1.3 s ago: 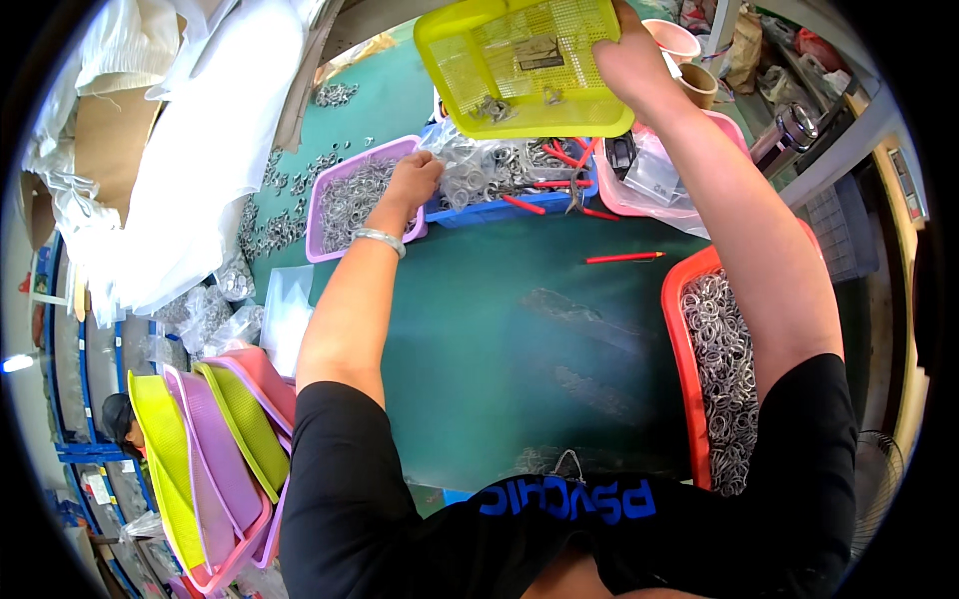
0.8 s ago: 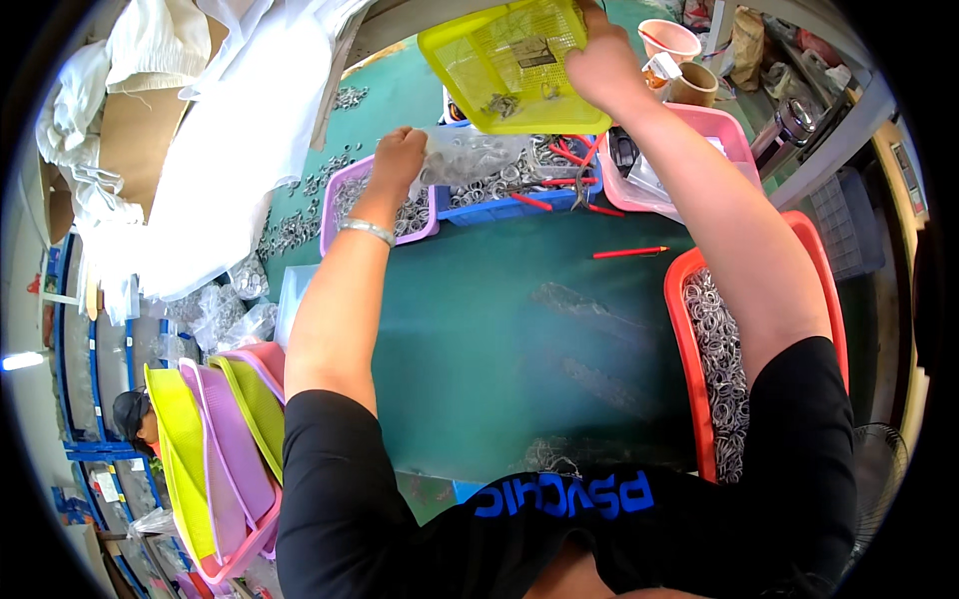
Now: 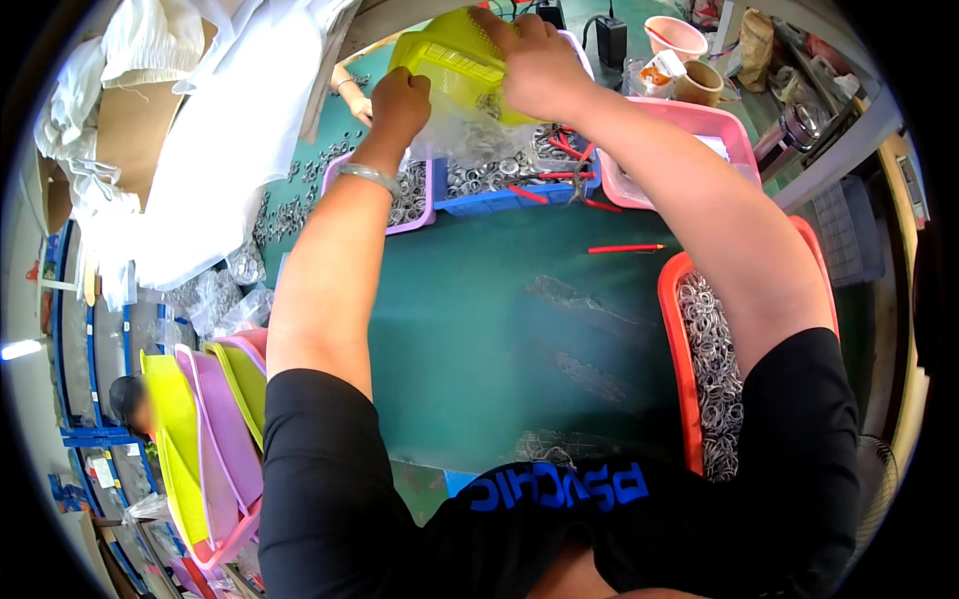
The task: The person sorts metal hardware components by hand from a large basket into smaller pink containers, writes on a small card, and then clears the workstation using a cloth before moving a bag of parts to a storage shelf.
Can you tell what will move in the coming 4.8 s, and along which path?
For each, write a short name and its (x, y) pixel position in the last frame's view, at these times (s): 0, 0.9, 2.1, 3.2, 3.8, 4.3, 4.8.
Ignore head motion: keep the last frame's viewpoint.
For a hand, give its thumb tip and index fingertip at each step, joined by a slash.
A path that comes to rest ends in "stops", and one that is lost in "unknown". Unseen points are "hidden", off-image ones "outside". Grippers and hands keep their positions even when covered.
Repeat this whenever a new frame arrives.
yellow-green plastic basket: (462, 63) (470, 62) (641, 137) (463, 525) (437, 534) (451, 526) (442, 406)
clear plastic bag: (465, 132) (451, 136) (369, 323) (441, 535) (421, 553) (436, 562) (425, 429)
left hand: (419, 78)/(413, 86) (382, 71)/(391, 85) (287, 264)/(297, 259) (421, 521)/(416, 496) (411, 562)/(405, 551) (386, 527)/(377, 509) (395, 430)/(387, 417)
right hand: (511, 68)/(482, 11) (530, 61)/(499, 4) (727, 165)/(741, 114) (508, 537)/(507, 498) (599, 507)/(600, 508) (588, 499)/(587, 484) (566, 416)/(568, 402)

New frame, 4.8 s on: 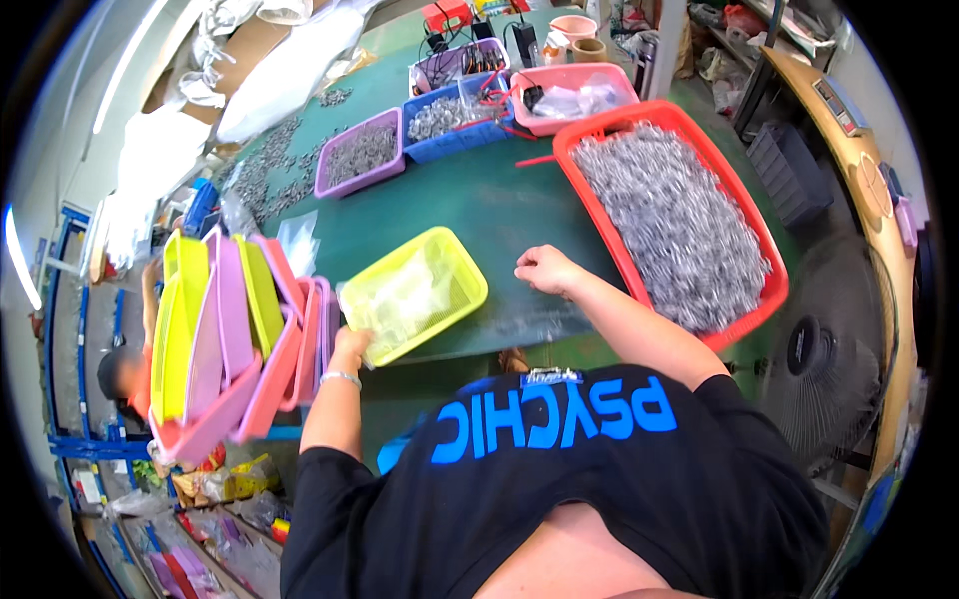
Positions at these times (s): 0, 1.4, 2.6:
yellow-green plastic basket: (415, 295) (429, 265) (429, 265)
clear plastic bag: (400, 299) (410, 247) (410, 247)
red-handled pliers: (512, 129) (457, 135) (431, 190)
left hand: (375, 336)/(369, 330) (465, 150)/(469, 151) (441, 199)/(443, 194)
right hand: (516, 274)/(518, 269) (480, 133)/(484, 138) (508, 109)/(509, 106)

